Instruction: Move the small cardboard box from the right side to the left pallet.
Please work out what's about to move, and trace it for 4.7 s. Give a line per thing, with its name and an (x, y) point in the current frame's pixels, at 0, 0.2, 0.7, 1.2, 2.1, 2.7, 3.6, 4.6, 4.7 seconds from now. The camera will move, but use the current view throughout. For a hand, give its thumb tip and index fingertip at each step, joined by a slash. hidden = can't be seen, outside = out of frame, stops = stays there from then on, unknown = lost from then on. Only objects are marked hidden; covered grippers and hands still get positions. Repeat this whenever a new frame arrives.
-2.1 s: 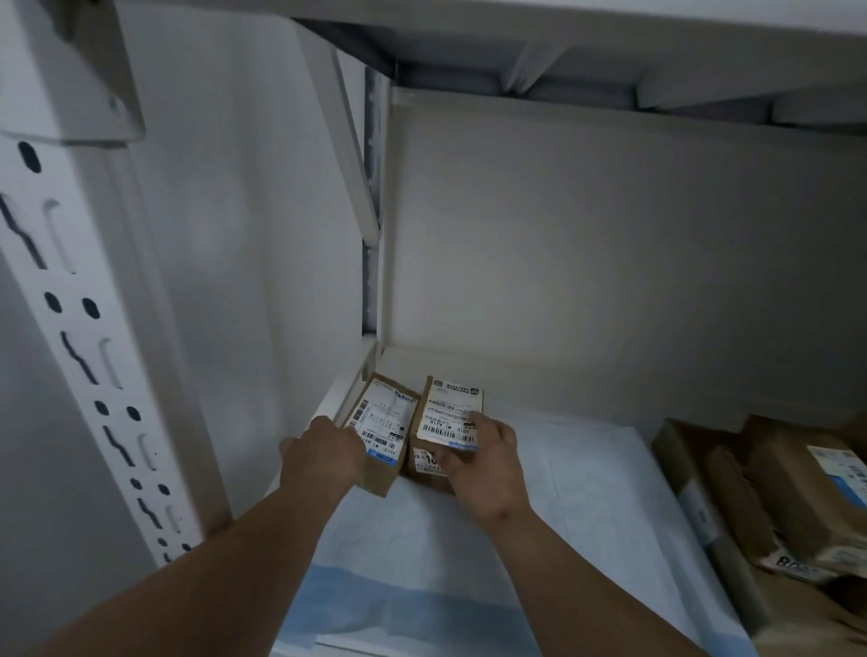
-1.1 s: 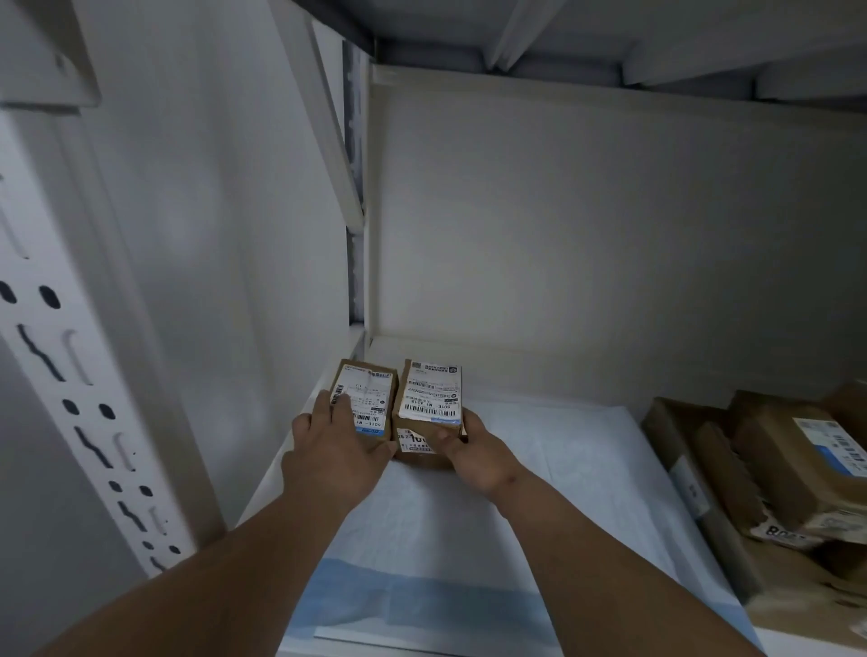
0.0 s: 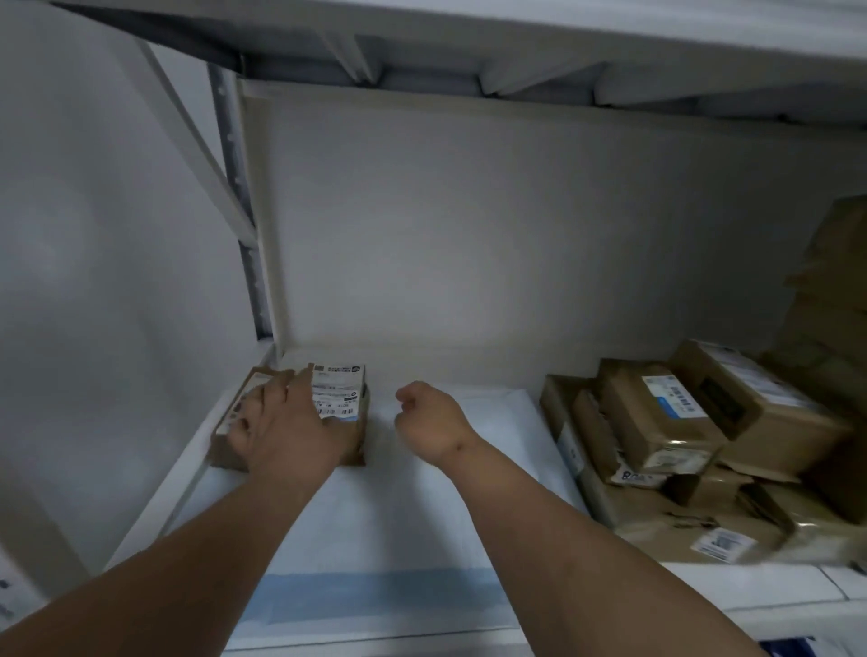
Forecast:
small brown box with a small blue-and-white label: (657, 416) (657, 416) (630, 408) (639, 393) (521, 414) (509, 423) (482, 420) (410, 405) (408, 402)
small flat box with white label and 2002 sticker: (603, 442) (603, 442) (603, 442) (603, 442) (613, 423) (612, 420) (576, 398) (468, 409) (466, 409)
left hand: (330, 413)/(305, 366) (413, 399)/(388, 361) (626, 400)/(617, 428) (642, 391)/(636, 416) (518, 417)/(518, 429) (500, 429)/(508, 439) (468, 429)/(479, 439) (399, 400)/(395, 421) (397, 398)/(391, 424)
right hand: (403, 417)/(400, 391) (478, 392)/(466, 370) (735, 392)/(722, 376) (695, 422)/(674, 426) (601, 451)/(628, 423) (603, 463)/(599, 422) (575, 414)/(589, 390) (458, 424)/(475, 407) (454, 424)/(471, 407)

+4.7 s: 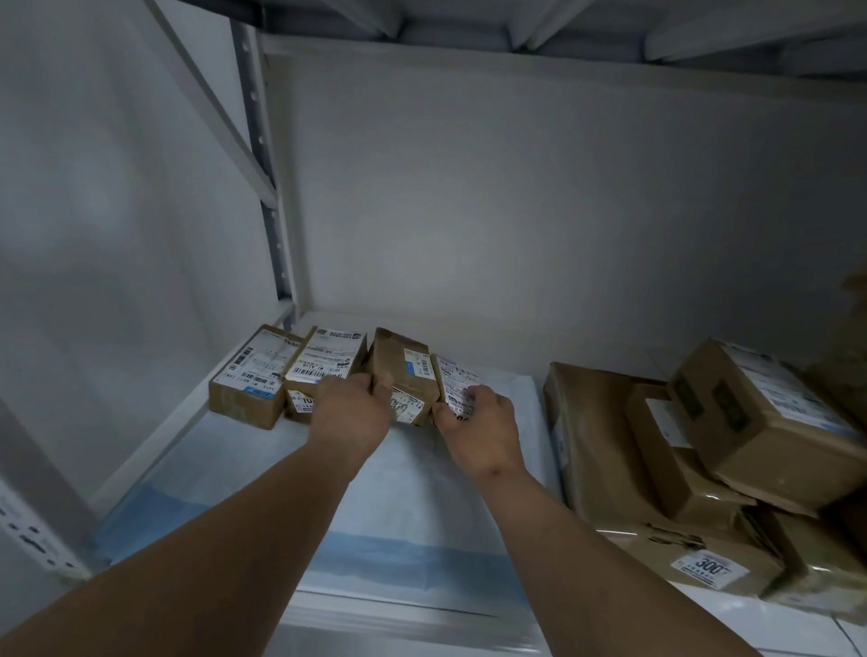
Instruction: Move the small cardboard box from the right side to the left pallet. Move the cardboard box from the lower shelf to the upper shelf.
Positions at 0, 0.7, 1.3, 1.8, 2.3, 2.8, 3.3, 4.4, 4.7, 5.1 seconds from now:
small brown box with a small blue-and-white label: (404, 375) (391, 394) (387, 393) (386, 392) (375, 391) stops
small flat box with white label and 2002 sticker: (457, 389) (442, 402) stops
taped brown box with large white shipping label: outside outside outside outside outside outside outside outside outside (794, 286)
left hand: (383, 369)/(378, 395) (343, 441)/(364, 415) (350, 421)/(365, 398) (355, 416)/(369, 384) (456, 413)/(472, 376) (648, 436)/(641, 419) (727, 364)/(705, 375) outside outside (852, 273)/(856, 329)
right hand: (440, 402)/(464, 388) (429, 439)/(455, 388) (446, 434)/(456, 404) (458, 425)/(459, 395) (540, 398)/(531, 380) (780, 410)/(740, 391) outside outside outside outside

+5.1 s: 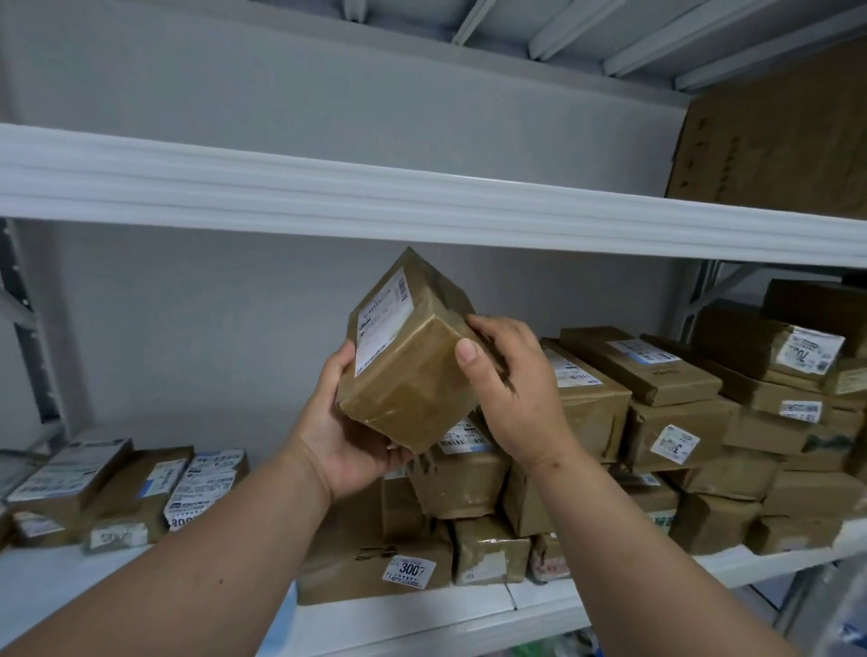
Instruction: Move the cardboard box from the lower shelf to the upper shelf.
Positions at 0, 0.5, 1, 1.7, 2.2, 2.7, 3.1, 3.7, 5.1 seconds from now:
taped brown box with large white shipping label: (410, 350) (360, 383) (345, 387) (412, 391) (410, 424) (427, 430) (466, 464) (647, 411) outside
worn brown box with taped side seam: (583, 400) (583, 400) (583, 400) (536, 393) (539, 375) (554, 374) (635, 366) (783, 308) (305, 450)
left hand: (362, 342)/(413, 372) (296, 395)/(352, 406) (287, 394)/(336, 408) (398, 384)/(407, 398) (400, 428)/(408, 434) (409, 451)/(426, 448) (455, 549)/(478, 510) outside/(742, 495) outside
right hand: (465, 341)/(466, 317) (366, 413)/(399, 355) (397, 415)/(414, 377) (532, 403)/(590, 370) (580, 388)/(628, 354) (666, 394)/(678, 378) outside/(788, 429) outside (290, 456)/(355, 446)

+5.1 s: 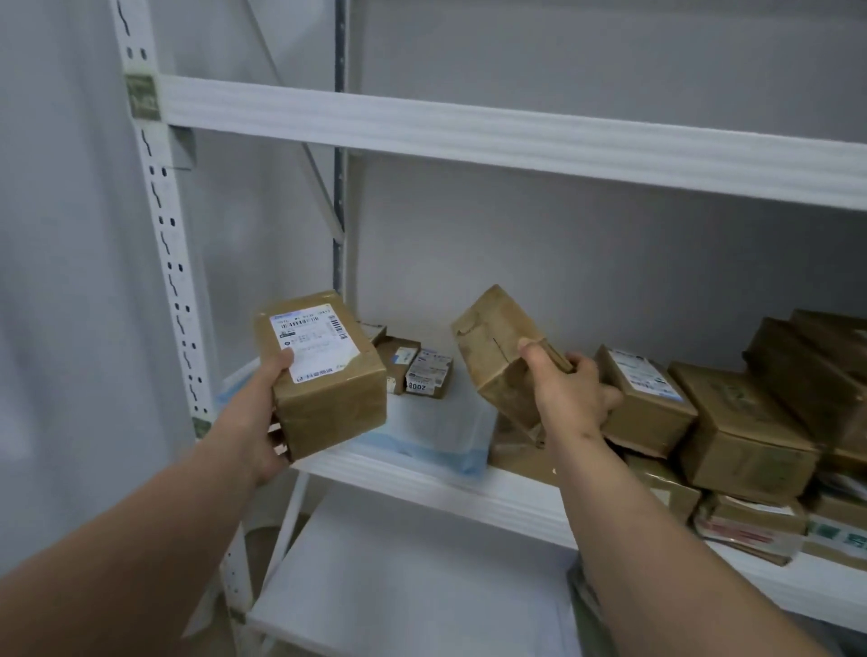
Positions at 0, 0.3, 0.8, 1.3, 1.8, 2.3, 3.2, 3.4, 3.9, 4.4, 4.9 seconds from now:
taped brown box with large white shipping label: (321, 371) (307, 312) (286, 255) (272, 268) (285, 276) (300, 283) (391, 300) (440, 311) (560, 338) (602, 354) (579, 345)
worn brown box with taped side seam: (508, 359) (463, 321) (346, 365) (312, 388) (311, 392) (311, 394) (306, 375) stops
cardboard box with green HYNAUT print: (741, 431) (741, 431) (741, 431) (741, 431) (741, 431) (741, 431) (741, 431) (741, 431) (741, 431) (738, 425) (725, 413)
left hand: (305, 352)/(307, 378) (293, 299)/(300, 318) (269, 238)/(280, 262) (254, 253)/(267, 276) (269, 262)/(279, 284) (286, 268)/(293, 286) (376, 287)/(383, 300) (429, 302)/(436, 316) (547, 321)/(548, 338) (592, 338)/(589, 357) (568, 329)/(569, 348)
right hand: (527, 337)/(564, 352) (484, 306)/(512, 311) (361, 352)/(376, 318) (327, 379)/(335, 344) (326, 388)/(335, 353) (328, 386)/(340, 350) (428, 303)/(423, 314) (457, 324)/(466, 333) (666, 361)/(668, 359) (719, 440)/(813, 455) (676, 425)/(806, 434)

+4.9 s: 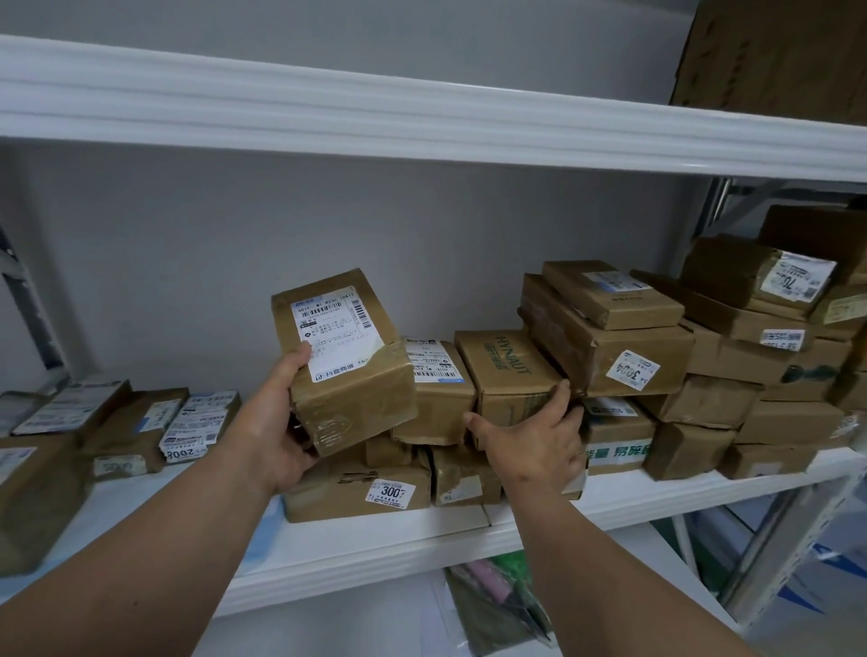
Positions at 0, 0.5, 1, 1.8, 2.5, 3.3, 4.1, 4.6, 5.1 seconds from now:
taped brown box with large white shipping label: (343, 360) (324, 361) (323, 348) (424, 412) (424, 482) (839, 380) outside outside (773, 53)
cardboard box with green HYNAUT print: (509, 379) (506, 367) (486, 328) (569, 355) (633, 361) outside outside outside outside
left hand: (321, 347)/(335, 366) (298, 348)/(313, 366) (294, 339)/(311, 356) (391, 416)/(397, 417) (327, 548)/(394, 495) outside outside outside outside/(777, 20)
right hand: (468, 411)/(569, 383) (471, 394)/(556, 351) (477, 425)/(501, 342) (718, 370)/(626, 391) (849, 469)/(662, 473) outside outside outside outside

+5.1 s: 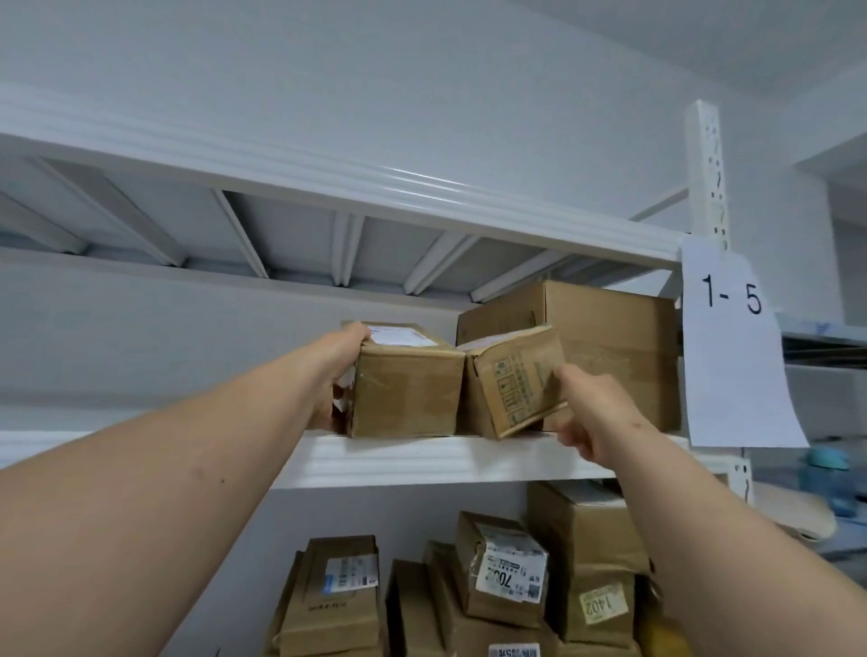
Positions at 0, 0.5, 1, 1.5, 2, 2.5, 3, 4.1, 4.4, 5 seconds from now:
long brown box with blue-edged label and 3004 sticker: outside outside outside outside outside (228, 636) (167, 641) outside outside outside
thin flat cardboard box: (333, 593) (333, 593) (333, 593) (333, 593) (330, 593) (323, 579) (307, 596) outside outside outside
left hand: (373, 341)/(381, 363) (413, 380)/(397, 379) (404, 381)/(388, 371) (337, 481)/(326, 469) (270, 614)/outside outside/(248, 594) outside/(148, 604) outside outside outside
right hand: (560, 369)/(555, 394) (490, 387)/(525, 336) (501, 393)/(530, 349) (415, 527)/(409, 532) (323, 606)/(367, 585) (277, 619)/(351, 610) (275, 625)/(269, 628) outside outside outside

